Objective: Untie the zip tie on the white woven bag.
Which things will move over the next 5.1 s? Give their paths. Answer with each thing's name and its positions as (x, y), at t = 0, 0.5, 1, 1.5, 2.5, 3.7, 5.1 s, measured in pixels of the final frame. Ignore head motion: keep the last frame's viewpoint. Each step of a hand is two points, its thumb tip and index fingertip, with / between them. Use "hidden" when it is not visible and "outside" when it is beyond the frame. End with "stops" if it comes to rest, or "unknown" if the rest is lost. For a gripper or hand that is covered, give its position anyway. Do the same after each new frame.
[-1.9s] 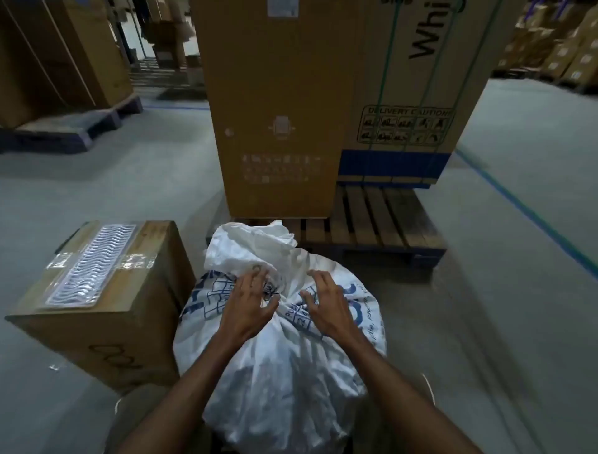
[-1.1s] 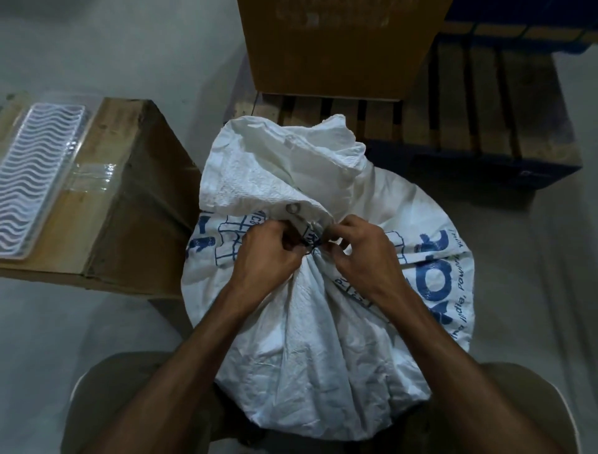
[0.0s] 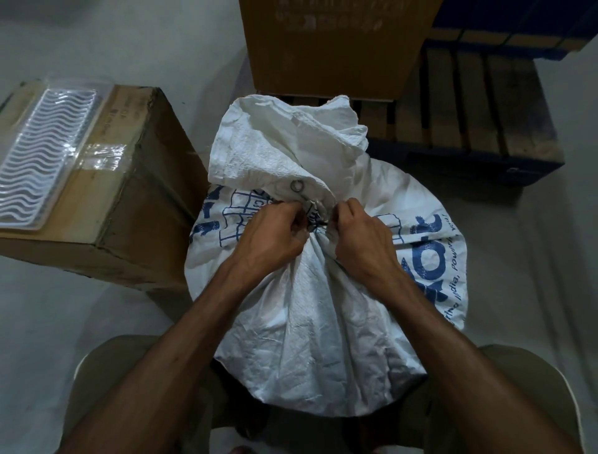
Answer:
white woven bag: (322, 267) (323, 268) (317, 264) (319, 264) (320, 266) (324, 262) (323, 254)
black zip tie: (318, 225) (321, 225) (305, 220) (309, 223) (305, 220) (314, 213) (328, 209)
left hand: (305, 229)/(304, 224) (322, 236)/(326, 213) (293, 208)/(292, 206) (298, 218)/(294, 222) (281, 232)/(292, 215) (303, 211)/(302, 211) (283, 189)/(291, 206)
right hand: (346, 224)/(339, 214) (340, 231)/(339, 234) (316, 226)/(313, 216) (311, 224)/(320, 220) (313, 222)/(321, 209) (323, 218)/(330, 217) (329, 213)/(333, 216)

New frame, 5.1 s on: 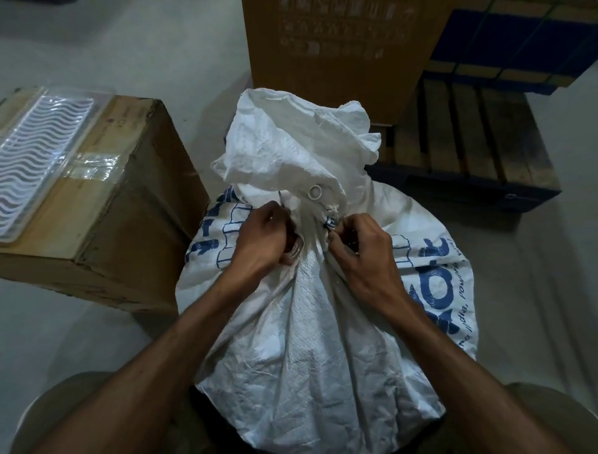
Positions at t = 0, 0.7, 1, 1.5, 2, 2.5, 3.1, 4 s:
white woven bag: (322, 276) (324, 281) (323, 282) (333, 267) stops
black zip tie: (332, 228) (358, 220) (379, 235) (413, 354) (346, 392) (175, 246) (58, 143) (39, 131)
left hand: (284, 206)/(292, 223) (337, 255)/(325, 220) (329, 262)/(327, 226) (370, 440)/(376, 430) outside (119, 288)/(135, 271) (8, 172)/(14, 169) (2, 165)/(4, 156)
right hand: (333, 233)/(337, 236) (361, 226)/(359, 231) (392, 226)/(385, 232) (515, 362)/(502, 362) outside (161, 258)/(150, 238) (65, 207)/(71, 181) (52, 208)/(75, 179)

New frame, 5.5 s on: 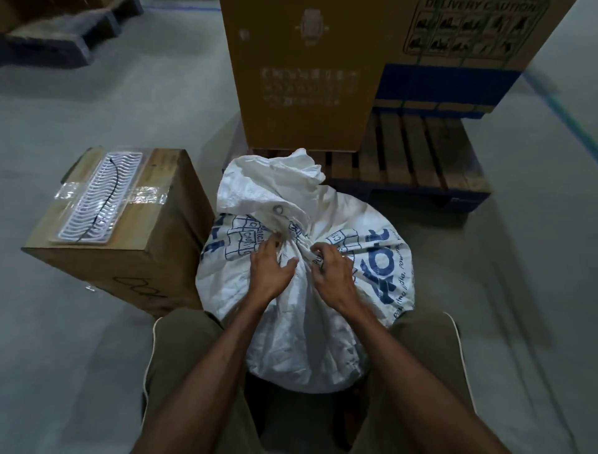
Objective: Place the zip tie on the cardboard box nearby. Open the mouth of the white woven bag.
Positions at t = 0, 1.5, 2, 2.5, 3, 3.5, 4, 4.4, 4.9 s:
white woven bag: (304, 271) (302, 290) (307, 287) (309, 284) (307, 282) (310, 286) (308, 287) (309, 287) (302, 287)
left hand: (297, 258)/(280, 237) (349, 392)/(335, 338) (294, 301)/(277, 281) (285, 298)/(297, 283) (257, 273)/(250, 221) (237, 299)/(229, 274) (301, 270)/(297, 252) (311, 320)/(280, 298) (283, 273)/(282, 252)
right hand: (314, 263)/(313, 248) (319, 310)/(332, 301) (339, 322)/(354, 290) (342, 267)/(347, 252) (340, 286)/(318, 258) (378, 296)/(375, 267) (315, 260)/(308, 241) (324, 260)/(328, 205) (307, 301)/(307, 287)

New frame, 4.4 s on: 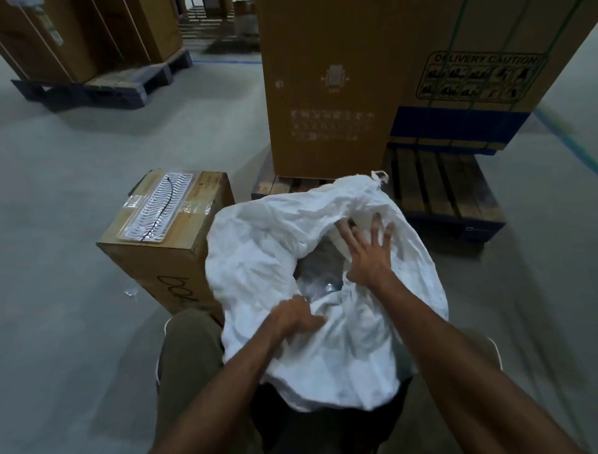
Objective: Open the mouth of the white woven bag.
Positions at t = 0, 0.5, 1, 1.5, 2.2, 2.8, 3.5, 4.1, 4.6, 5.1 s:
white woven bag: (325, 300) (319, 304) (332, 294) (311, 302) (325, 297) (319, 301) (322, 350) (317, 333) (315, 313) (315, 312)
left hand: (327, 318)/(299, 300) (304, 275)/(304, 258) (300, 300)/(290, 295) unknown
right hand: (340, 267)/(344, 219) (323, 301)/(324, 290) (371, 270)/(372, 249) (387, 318)/(378, 313) (390, 257)/(398, 235) (346, 245)/(360, 234) (356, 266)/(368, 268) (349, 271)/(360, 271) (346, 259)/(350, 262) (353, 241)/(355, 227)

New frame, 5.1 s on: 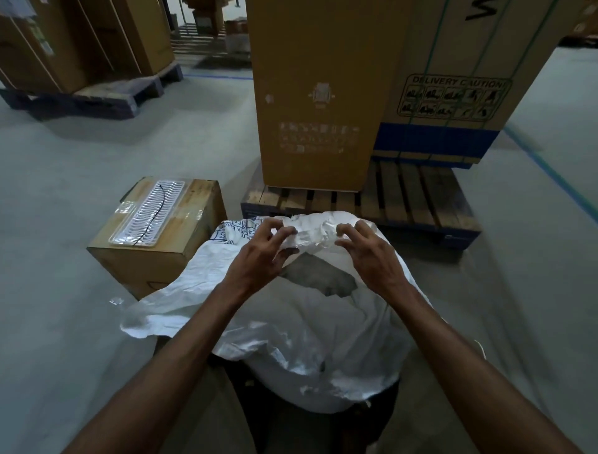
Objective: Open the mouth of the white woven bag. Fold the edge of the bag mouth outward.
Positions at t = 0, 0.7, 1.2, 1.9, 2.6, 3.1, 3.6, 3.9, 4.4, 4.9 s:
left hand: (295, 252)/(292, 233) (312, 231)/(320, 235) (330, 239)/(323, 246) (319, 220)/(318, 233) (336, 231)/(334, 225) (341, 235)/(338, 233) (321, 220)/(322, 231) (327, 239)/(330, 233) (343, 228)/(344, 228) (344, 228)/(344, 227)
right hand: (338, 242)/(340, 229) (337, 225)/(337, 238) (337, 237)/(335, 246) (336, 236)/(340, 233) (342, 223)/(344, 236) (352, 228)/(351, 240) (336, 246)/(344, 238) (355, 235)/(356, 244) (352, 217)/(347, 228) (354, 220)/(355, 235)

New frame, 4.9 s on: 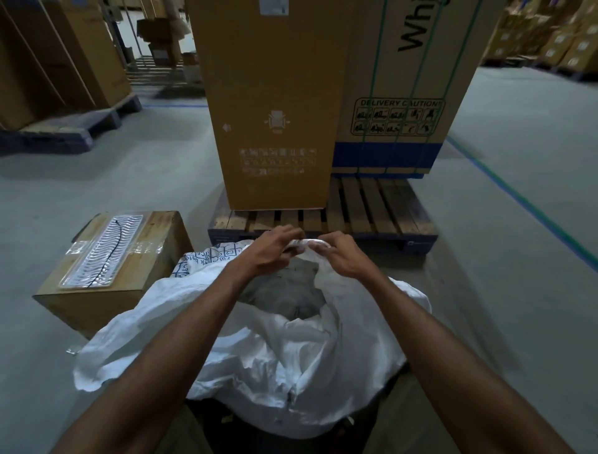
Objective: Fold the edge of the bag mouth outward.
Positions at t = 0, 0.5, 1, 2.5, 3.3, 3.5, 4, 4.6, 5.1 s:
white woven bag: (276, 332) (276, 333) (280, 328) (285, 330) (288, 329) (292, 337) (287, 328) (286, 327) (279, 339)
left hand: (302, 248)/(302, 246) (319, 242)/(316, 241) (334, 245)/(333, 243) (353, 240)/(335, 244) (355, 274)/(365, 250) (386, 269)/(375, 255) (384, 249)/(367, 236) (353, 290)/(345, 245) (319, 258)/(326, 257)
right hand: (310, 240)/(313, 254) (329, 230)/(325, 252) (341, 230)/(333, 254) (363, 286)/(370, 272) (370, 274)/(375, 278) (385, 262)/(369, 277) (392, 268)/(373, 272) (391, 228)/(353, 229) (351, 265)/(338, 236)

